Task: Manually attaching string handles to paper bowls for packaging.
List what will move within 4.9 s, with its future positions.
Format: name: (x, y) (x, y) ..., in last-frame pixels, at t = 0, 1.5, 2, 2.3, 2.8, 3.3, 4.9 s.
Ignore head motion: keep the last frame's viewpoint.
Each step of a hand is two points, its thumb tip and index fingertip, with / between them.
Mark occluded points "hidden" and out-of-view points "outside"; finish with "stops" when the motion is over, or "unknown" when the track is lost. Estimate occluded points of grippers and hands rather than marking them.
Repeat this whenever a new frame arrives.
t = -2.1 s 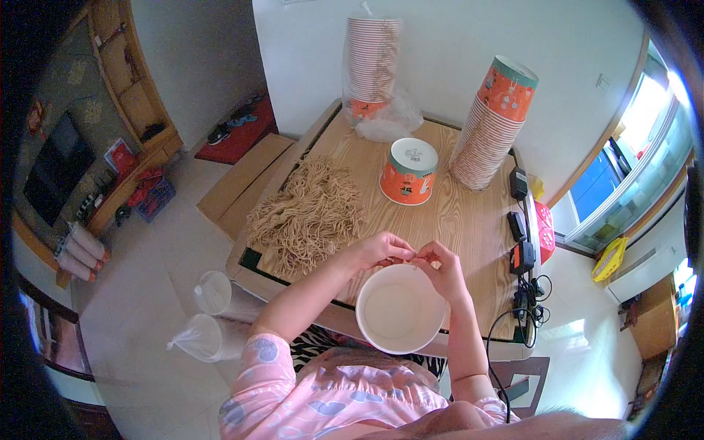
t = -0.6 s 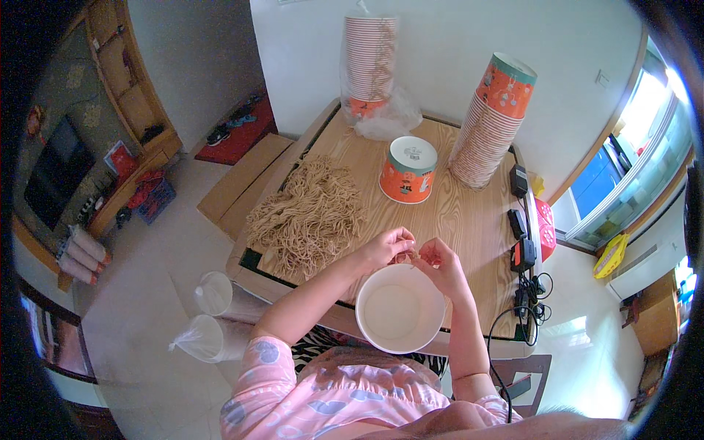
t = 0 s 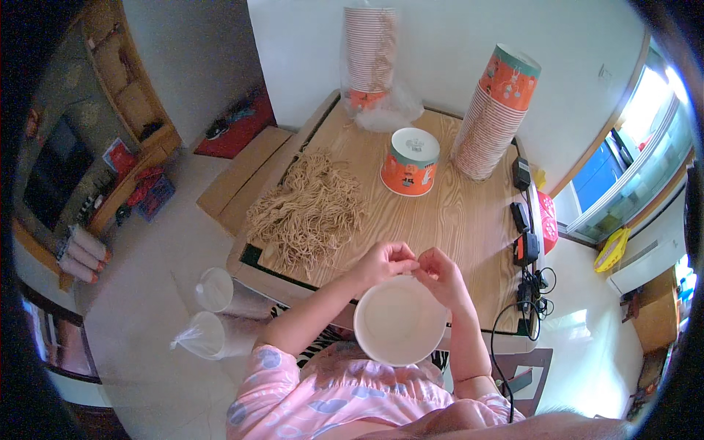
orange paper bowl with white interior: (400, 319) (400, 347) stops
beige string handle: (416, 267) (403, 301) (405, 299) (405, 297) (401, 302) (401, 293) (405, 290)
left hand: (417, 267)/(414, 264) (399, 297)/(396, 296) (396, 293)/(395, 290) (402, 300)/(405, 289) (397, 298)/(396, 296) (397, 291)/(398, 288) (398, 290)/(395, 288)
right hand: (415, 268)/(421, 264) (412, 303)/(415, 297) (410, 300)/(410, 300) (408, 297)/(407, 299) (406, 298)/(407, 301) (404, 296)/(404, 299) (410, 291)/(410, 296)

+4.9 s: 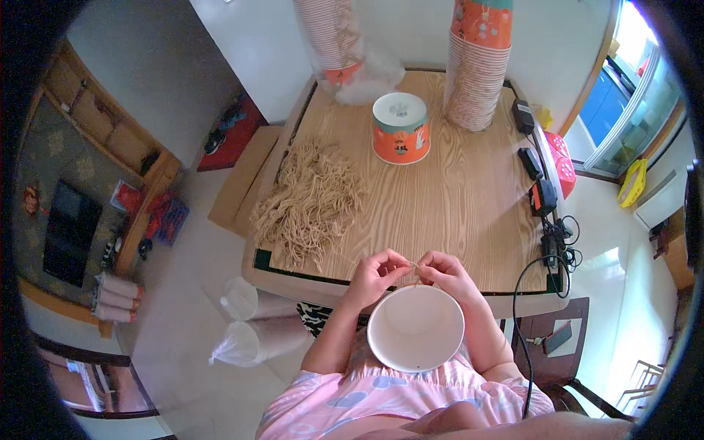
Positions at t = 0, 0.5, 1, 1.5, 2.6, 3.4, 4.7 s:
orange paper bowl with white interior: (415, 328) (415, 328) (416, 326) (415, 326) (419, 320) (425, 318) (415, 302)
beige string handle: (415, 267) (416, 269) (416, 266) (416, 267) (415, 257) (418, 264) (418, 307)
left hand: (407, 269)/(405, 267) (410, 266)/(411, 262) (412, 261)/(413, 260) (410, 265)/(410, 263) (402, 245)/(402, 247) (401, 251)/(399, 250) (412, 300)/(410, 294)
right hand: (419, 269)/(421, 274) (418, 269)/(418, 274) (417, 264)/(415, 270) (418, 267)/(418, 272) (422, 271)/(425, 274) (429, 290)/(430, 275) (428, 332)/(423, 310)

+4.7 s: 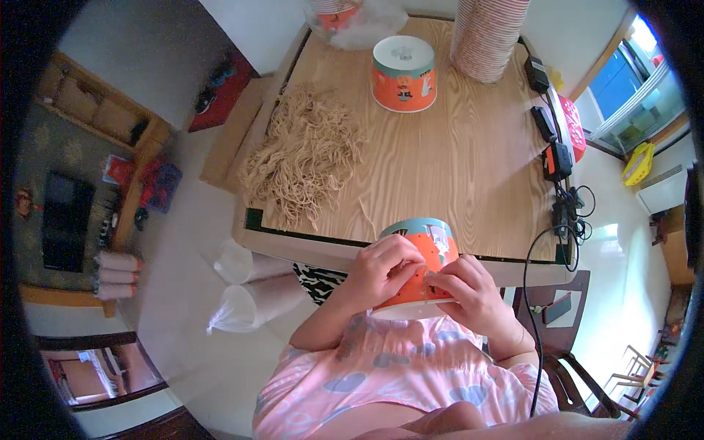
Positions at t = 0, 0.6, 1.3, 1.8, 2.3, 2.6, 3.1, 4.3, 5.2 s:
beige string handle: (426, 275) (425, 275) (423, 273) (420, 264) (422, 271) (424, 274) (429, 262) (430, 257) (435, 253)
left hand: (418, 266)/(417, 260) (410, 266)/(409, 261) (414, 260)/(413, 254) (402, 247)/(400, 241) (406, 267)/(415, 258) (410, 265)/(417, 259) (414, 254)/(426, 247) (419, 246)/(424, 239) (423, 247)/(426, 241)
right hand: (435, 303)/(431, 280) (440, 292)/(435, 276) (438, 292)/(430, 275) (443, 292)/(436, 279) (442, 286)/(436, 277) (441, 286)/(436, 278) (442, 282)/(438, 269) (445, 278)/(439, 264) (448, 263)/(450, 253)

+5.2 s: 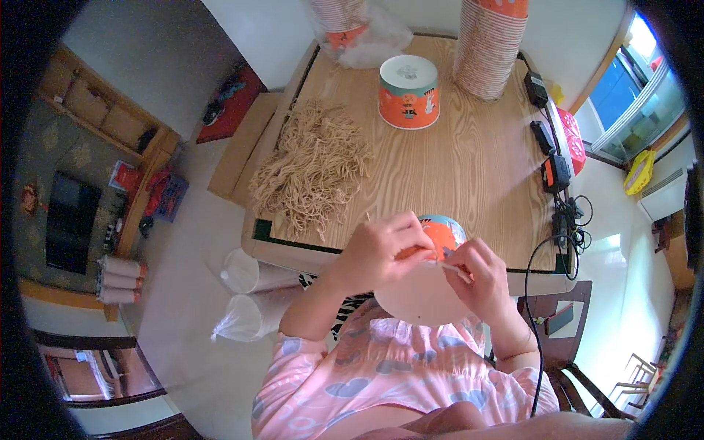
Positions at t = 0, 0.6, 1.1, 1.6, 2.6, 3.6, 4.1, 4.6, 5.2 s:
orange paper bowl with white interior: (427, 275) (429, 230) (440, 218) (435, 212) (463, 204) (440, 231) stops
beige string handle: (437, 261) (416, 215) (436, 223) (432, 254) (460, 243) (458, 227) (442, 222) (469, 231) (460, 224)
left hand: (425, 255)/(428, 250) (355, 214)/(352, 214) (383, 229)/(383, 227) (432, 273)/(435, 268) (441, 313)/(444, 308) (434, 217)/(436, 211) (415, 220)/(421, 204) (470, 259)/(485, 213) (446, 227)/(449, 223)
right hand: (449, 271)/(451, 261) (479, 230)/(491, 202) (483, 231)/(496, 207) (436, 251)/(440, 263) (476, 209)/(462, 220) (477, 248)/(479, 239) (470, 235)/(461, 233) (459, 238)/(459, 228) (470, 225)/(478, 206)

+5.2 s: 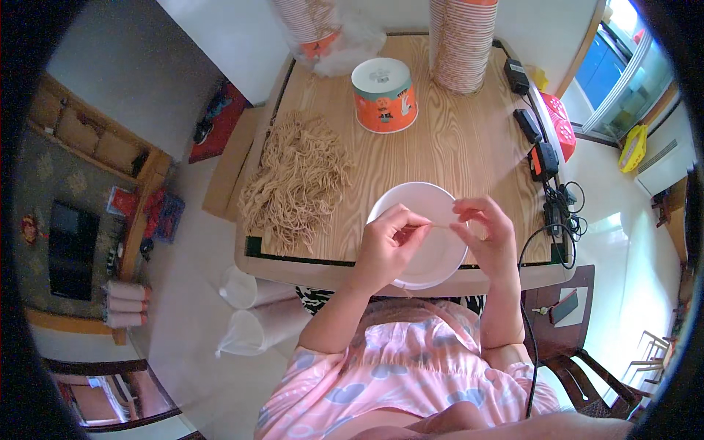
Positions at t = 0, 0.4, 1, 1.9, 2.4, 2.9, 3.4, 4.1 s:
orange paper bowl with white interior: (424, 236) (424, 236) (424, 236) (424, 236) (421, 241) (410, 267) stops
beige string handle: (440, 225) (441, 223) (440, 220) (441, 214) (421, 220) (413, 227) stops
left hand: (427, 229)/(429, 226) (432, 229)/(434, 225) (436, 224)/(434, 224) (437, 219)/(436, 215) (424, 223)/(421, 220) (412, 230)/(410, 225) stops
right hand: (451, 226)/(457, 205) (448, 225)/(451, 223) (446, 217)/(449, 226) (446, 215)/(451, 214) (446, 200)/(445, 193) (440, 239)/(432, 219) (440, 240)/(430, 219) (435, 241)/(427, 222)

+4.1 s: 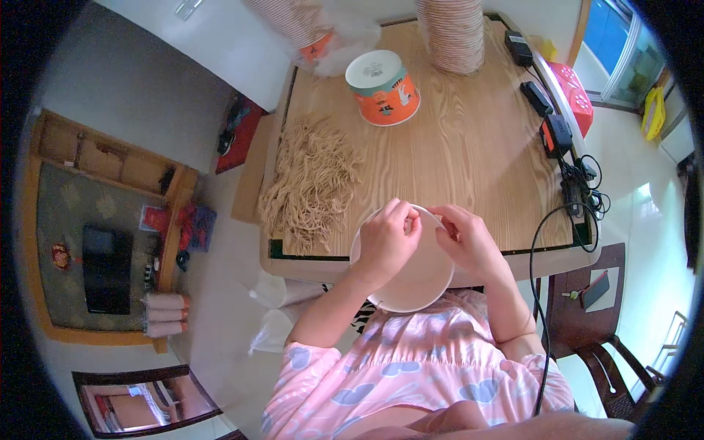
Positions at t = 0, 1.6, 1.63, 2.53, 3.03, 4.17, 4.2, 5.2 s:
right hand: (441, 233)/(431, 213) (440, 235)/(429, 212) (440, 235)/(429, 211) (436, 234)/(435, 206) (433, 229)/(437, 222) (433, 219)/(441, 216) (433, 219)/(441, 216) (423, 207)/(413, 207)

